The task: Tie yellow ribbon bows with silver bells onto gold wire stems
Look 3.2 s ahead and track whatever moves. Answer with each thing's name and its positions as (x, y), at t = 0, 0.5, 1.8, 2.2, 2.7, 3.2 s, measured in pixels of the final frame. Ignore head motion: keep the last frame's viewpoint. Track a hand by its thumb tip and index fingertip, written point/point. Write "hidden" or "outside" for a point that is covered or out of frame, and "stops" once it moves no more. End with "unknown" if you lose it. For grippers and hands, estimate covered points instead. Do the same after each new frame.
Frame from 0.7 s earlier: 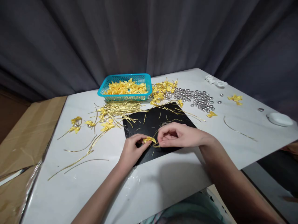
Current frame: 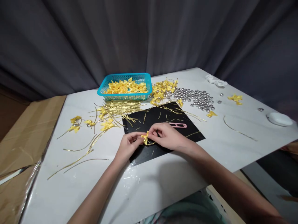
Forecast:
yellow ribbon bow with silver bell: (146, 138) (146, 140) (149, 140) (146, 141) (152, 148) (141, 133)
gold wire stem: (150, 144) (150, 144) (152, 143) (149, 148) (156, 148) hidden
left hand: (147, 137)/(149, 135) (149, 139)/(148, 137) (146, 142)/(145, 140) (144, 140)/(144, 139) (150, 149)/(149, 148) (139, 134)/(139, 133)
right hand: (149, 135)/(149, 138) (150, 137)/(150, 139) (149, 131)/(147, 130) (151, 140)/(146, 140) (156, 137)/(157, 140) (146, 145)/(149, 150)

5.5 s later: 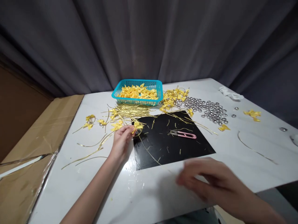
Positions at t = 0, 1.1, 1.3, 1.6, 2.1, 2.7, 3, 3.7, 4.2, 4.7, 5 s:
yellow ribbon bow with silver bell: (138, 126) (148, 134) (148, 134) (148, 134) (149, 136) (149, 137) stops
gold wire stem: (148, 151) (151, 153) (151, 153) (151, 153) (151, 153) (152, 154) (152, 154) (152, 154) stops
left hand: (135, 127)/(133, 127) (145, 135)/(143, 134) (146, 135)/(144, 134) (146, 134)/(144, 134) (146, 135)/(144, 135) (147, 136)/(144, 136) (146, 136)/(144, 136) (147, 136)/(145, 136) (148, 137)/(146, 138) stops
right hand: (175, 176)/(170, 183) (156, 139)/(152, 141) (156, 138)/(152, 142) (157, 138)/(153, 142) (157, 140)/(154, 144) (158, 139)/(154, 143) (158, 139)/(154, 143) (159, 139)/(155, 143) (159, 141)/(154, 145) stops

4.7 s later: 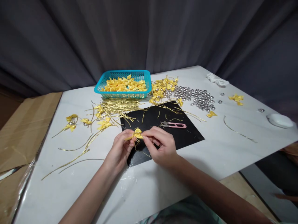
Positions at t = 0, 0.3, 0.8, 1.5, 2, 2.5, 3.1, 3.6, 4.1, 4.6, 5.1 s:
yellow ribbon bow with silver bell: (137, 134) (138, 135) (140, 135) (138, 133) (130, 127) (146, 138) (144, 139) (144, 140) (140, 132) (133, 126) (134, 128)
gold wire stem: (142, 152) (143, 152) (143, 152) (142, 151) (160, 136) (153, 145) (161, 139) (167, 135) (158, 125) (158, 121) (155, 122)
left hand: (135, 134)/(132, 134) (136, 134)/(132, 136) (136, 134)/(135, 134) (134, 132)/(133, 131) (128, 126)/(127, 127) (144, 136)/(144, 137) (144, 138)/(142, 139) (142, 138)/(142, 139) (137, 132)/(136, 131) (128, 132)/(130, 129) (130, 133)/(131, 129)
right hand: (145, 136)/(141, 140) (145, 137)/(140, 140) (146, 136)/(142, 140) (147, 136)/(145, 140) (237, 91)/(239, 93) (161, 132)/(154, 135) (145, 141)/(146, 142) (204, 94)/(193, 92) (177, 104)/(176, 104) (145, 137)/(140, 138) (145, 152)/(144, 152)

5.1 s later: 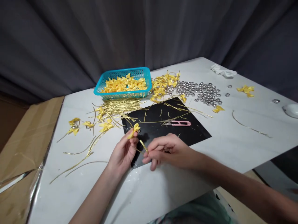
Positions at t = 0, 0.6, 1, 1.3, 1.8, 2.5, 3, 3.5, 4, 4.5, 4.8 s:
yellow ribbon bow with silver bell: (135, 129) (144, 141) (144, 145) (144, 146) (146, 146) (146, 148) (144, 144) (144, 141) (145, 138) (144, 142) (146, 145)
gold wire stem: (156, 122) (152, 138) (149, 144) (149, 145) hidden hidden (148, 145) hidden hidden hidden (149, 147)
left hand: (131, 134)/(132, 130) (142, 139)/(140, 139) (143, 142)/(143, 142) (144, 143)/(143, 142) (145, 143)/(145, 143) (148, 143)/(145, 143) (147, 144)/(144, 141) (145, 142)/(144, 139) (144, 139)/(144, 136) (147, 143)/(145, 139) (146, 144)/(146, 141)
right hand: (147, 156)/(146, 155) (147, 134)/(147, 137) (143, 142)/(147, 142) (142, 146)/(148, 142) (141, 144)/(150, 143) (145, 143)/(150, 143) (146, 139)/(146, 141) (146, 138)/(144, 140) (149, 138)/(149, 141) (147, 139)/(148, 141) (146, 142)/(148, 143)

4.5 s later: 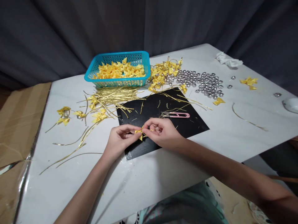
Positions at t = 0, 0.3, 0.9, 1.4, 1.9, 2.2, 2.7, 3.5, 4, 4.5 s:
gold wire stem: hidden (146, 139) (146, 139) (146, 139) (146, 140) (146, 140) (146, 140) (145, 141) (147, 140) (152, 130)
right hand: (143, 130)/(144, 133) (143, 133)/(145, 135) (141, 136)/(144, 135) (142, 135)/(145, 134) (140, 135)/(143, 134) (141, 137)/(144, 136) (143, 134)/(143, 136) (142, 135)/(142, 136) (143, 135)/(144, 134) (143, 132)/(146, 134)

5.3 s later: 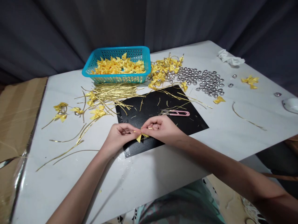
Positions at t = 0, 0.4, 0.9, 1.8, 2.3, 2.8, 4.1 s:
yellow ribbon bow with silver bell: (141, 136) (139, 133) (139, 126) (139, 132) stops
gold wire stem: (149, 128) (148, 126) (147, 129) (144, 134) (144, 135) stops
left hand: (142, 135)/(140, 133) (141, 130)/(140, 129) (138, 125)/(137, 123) (141, 130)/(140, 128) (142, 133)/(141, 130) (141, 133)/(138, 131) (141, 133)/(136, 128)
right hand: (138, 132)/(142, 131) (142, 128)/(143, 130) (143, 127)/(144, 130) (141, 127)/(142, 129) (141, 130)/(143, 131) stops

